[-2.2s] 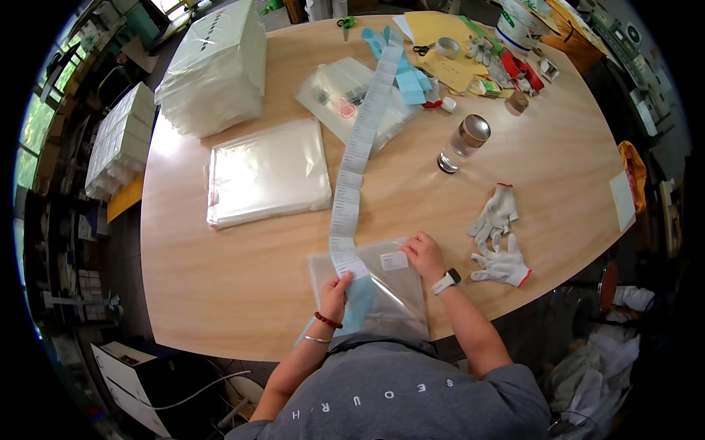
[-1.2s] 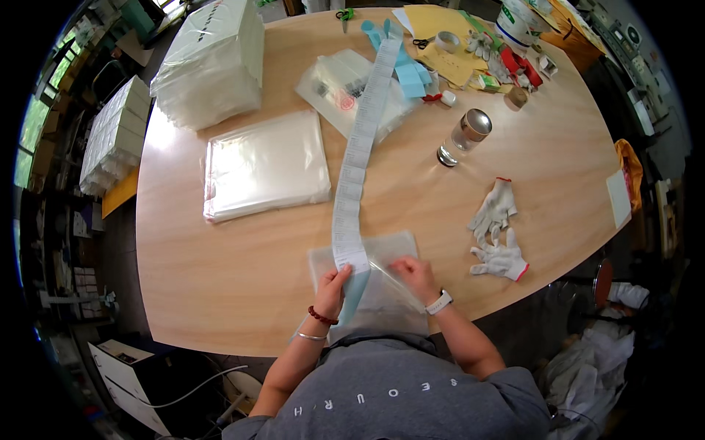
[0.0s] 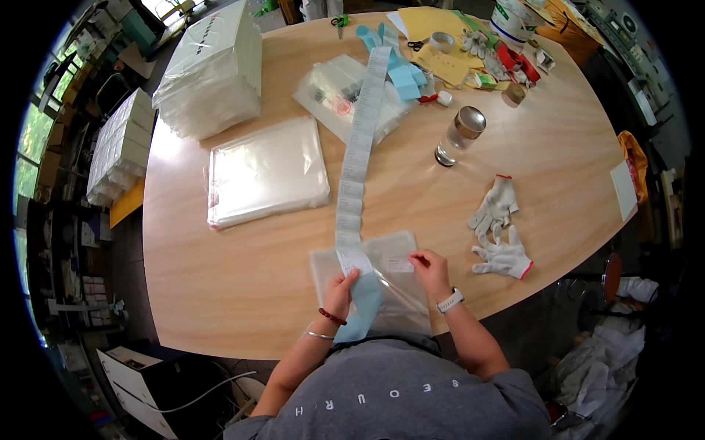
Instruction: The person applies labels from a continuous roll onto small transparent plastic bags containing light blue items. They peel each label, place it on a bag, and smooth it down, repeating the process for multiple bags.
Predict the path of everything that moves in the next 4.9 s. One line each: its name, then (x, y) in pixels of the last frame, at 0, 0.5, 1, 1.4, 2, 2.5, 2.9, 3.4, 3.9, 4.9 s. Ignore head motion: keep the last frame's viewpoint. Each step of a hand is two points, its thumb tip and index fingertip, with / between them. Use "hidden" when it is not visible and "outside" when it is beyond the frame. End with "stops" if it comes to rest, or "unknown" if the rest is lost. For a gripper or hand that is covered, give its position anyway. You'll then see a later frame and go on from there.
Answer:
white printed label: hidden hidden hidden hidden (371, 272) (381, 292) (395, 257) (394, 255) hidden hidden
right hand: (412, 259)/(412, 256) (399, 254)/(404, 244) (405, 242)/(407, 240) (396, 265)/(397, 261) (385, 281)/(378, 264) (398, 294)/(393, 289) (405, 249)/(404, 247) (403, 243)/(408, 236) (396, 259)/(399, 256) (409, 271)/(409, 267)

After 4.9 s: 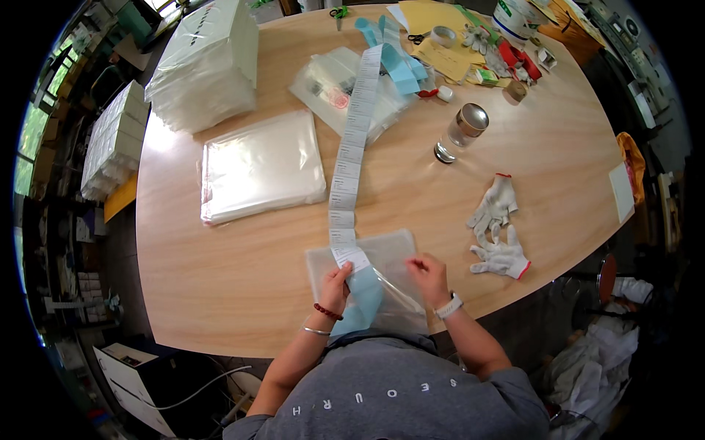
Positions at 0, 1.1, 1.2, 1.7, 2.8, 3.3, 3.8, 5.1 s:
white printed label: hidden hidden hidden (365, 267) (389, 254) (391, 255) hidden hidden
right hand: (406, 271)/(406, 266) (402, 244)/(404, 242) (401, 246)/(403, 242) (380, 271)/(382, 264) (396, 250)/(399, 246) (401, 245)/(404, 242) (377, 298)/(383, 298) (396, 253)/(400, 245)

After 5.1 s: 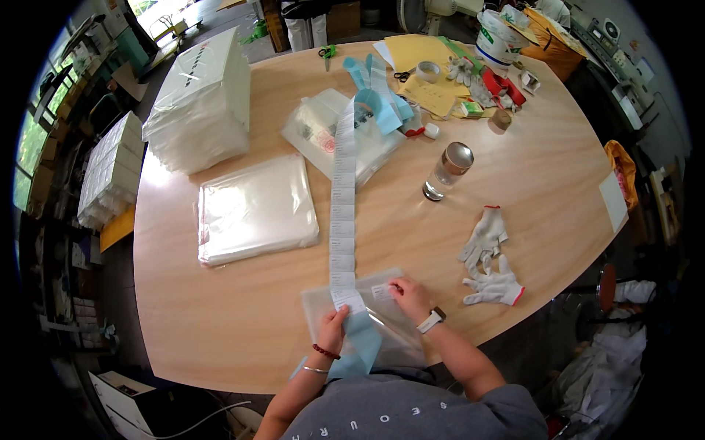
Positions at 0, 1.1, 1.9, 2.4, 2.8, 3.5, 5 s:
long strip of white labels on blue backing: (343, 214) (346, 217) (345, 227) (345, 226) (345, 228) (340, 225) (331, 225)
white printed label: hidden hidden (372, 340) (386, 293) (384, 293) hidden hidden
right hand: (389, 290)/(392, 282) (366, 338)/(367, 336) (391, 347)/(385, 345) (393, 286)/(393, 281) (391, 279)/(399, 271) (387, 296)/(385, 291) (392, 286)/(391, 283)

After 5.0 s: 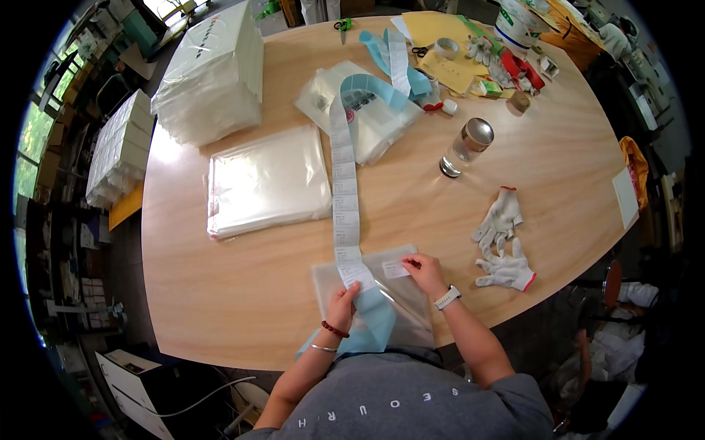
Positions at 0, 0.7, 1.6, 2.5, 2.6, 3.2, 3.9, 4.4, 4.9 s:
white printed label: hidden hidden (371, 283) (393, 267) (393, 268) (395, 269) hidden hidden hidden
white printed label: hidden hidden hidden hidden hidden hidden (372, 289) (393, 291) (395, 269)
right hand: (405, 263)/(404, 260) (408, 257)/(413, 256) (387, 297)/(379, 289) (397, 267)/(402, 257) (406, 250)/(414, 242) (409, 255)/(411, 253) (383, 291)/(381, 279) (405, 292)/(404, 286) (403, 266)/(405, 260)

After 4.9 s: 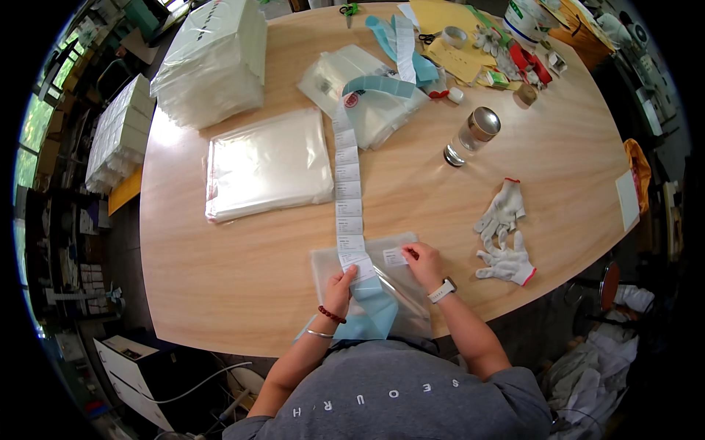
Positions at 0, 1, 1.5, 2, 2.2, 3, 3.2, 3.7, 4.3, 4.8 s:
long strip of white labels on blue backing: (348, 190) (350, 192) (361, 193) (351, 199) (369, 202) (360, 201) (360, 201) (360, 198) (367, 198) (352, 198)
white printed label: hidden hidden (373, 279) (404, 297) (421, 265) (397, 256) (397, 253) (397, 255) hidden hidden
white printed label: hidden hidden hidden hidden hidden hidden hidden hidden (378, 269) (374, 300)
left hand: (352, 267)/(362, 268) (349, 267)/(360, 266) (363, 271)/(371, 270) (338, 275)/(352, 269) (324, 291)/(344, 285) (344, 286)/(355, 267) (346, 286)/(357, 270) (347, 284)/(358, 269) (376, 275)/(382, 269) (356, 264)/(365, 266)
right hand: (404, 254)/(406, 247) (399, 265)/(402, 261) (383, 280)/(384, 267) (420, 293)/(419, 289) (434, 258)/(433, 256) (404, 251)/(406, 245) (399, 252)/(408, 235) (411, 243)/(414, 239) (390, 275)/(393, 265) (393, 308)/(389, 302)

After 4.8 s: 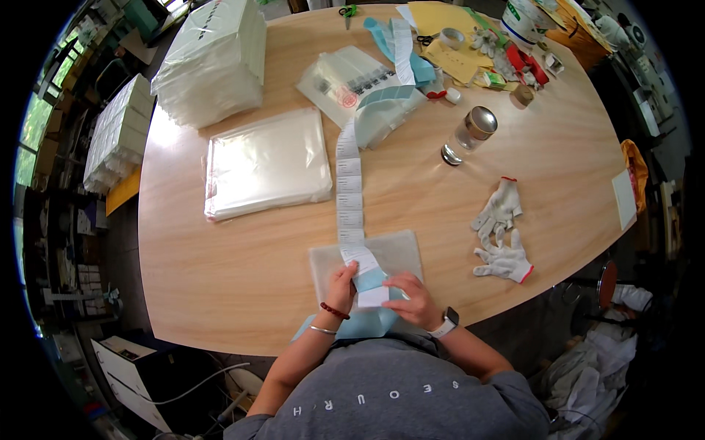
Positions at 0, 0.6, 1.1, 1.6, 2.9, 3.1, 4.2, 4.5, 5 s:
long strip of white labels on blue backing: (350, 196) (347, 193) (349, 193) (367, 195) (349, 192) (350, 192) (370, 190) (358, 189) (339, 186)
white printed label: (372, 297) (394, 253) (396, 254) hidden hidden hidden hidden hidden hidden
white printed label: hidden hidden hidden (378, 276) (396, 254) (396, 255) hidden hidden hidden
white printed label: hidden hidden hidden hidden hidden hidden (375, 277) (373, 288) (399, 255)
left hand: (354, 262)/(364, 264) (350, 269)/(358, 270) (351, 267)/(360, 269) (370, 271)/(377, 268) (352, 267)/(360, 269) (352, 267)/(361, 268) (366, 268)/(374, 267) (357, 266)/(364, 265) (351, 268)/(358, 267)
right hand: (392, 305)/(387, 299) (399, 253)/(404, 244) (409, 241)/(410, 239) (396, 265)/(392, 264) (407, 237)/(412, 231) (406, 240)/(410, 235) (387, 276)/(388, 267) (389, 296)/(387, 290) (410, 248)/(411, 246)

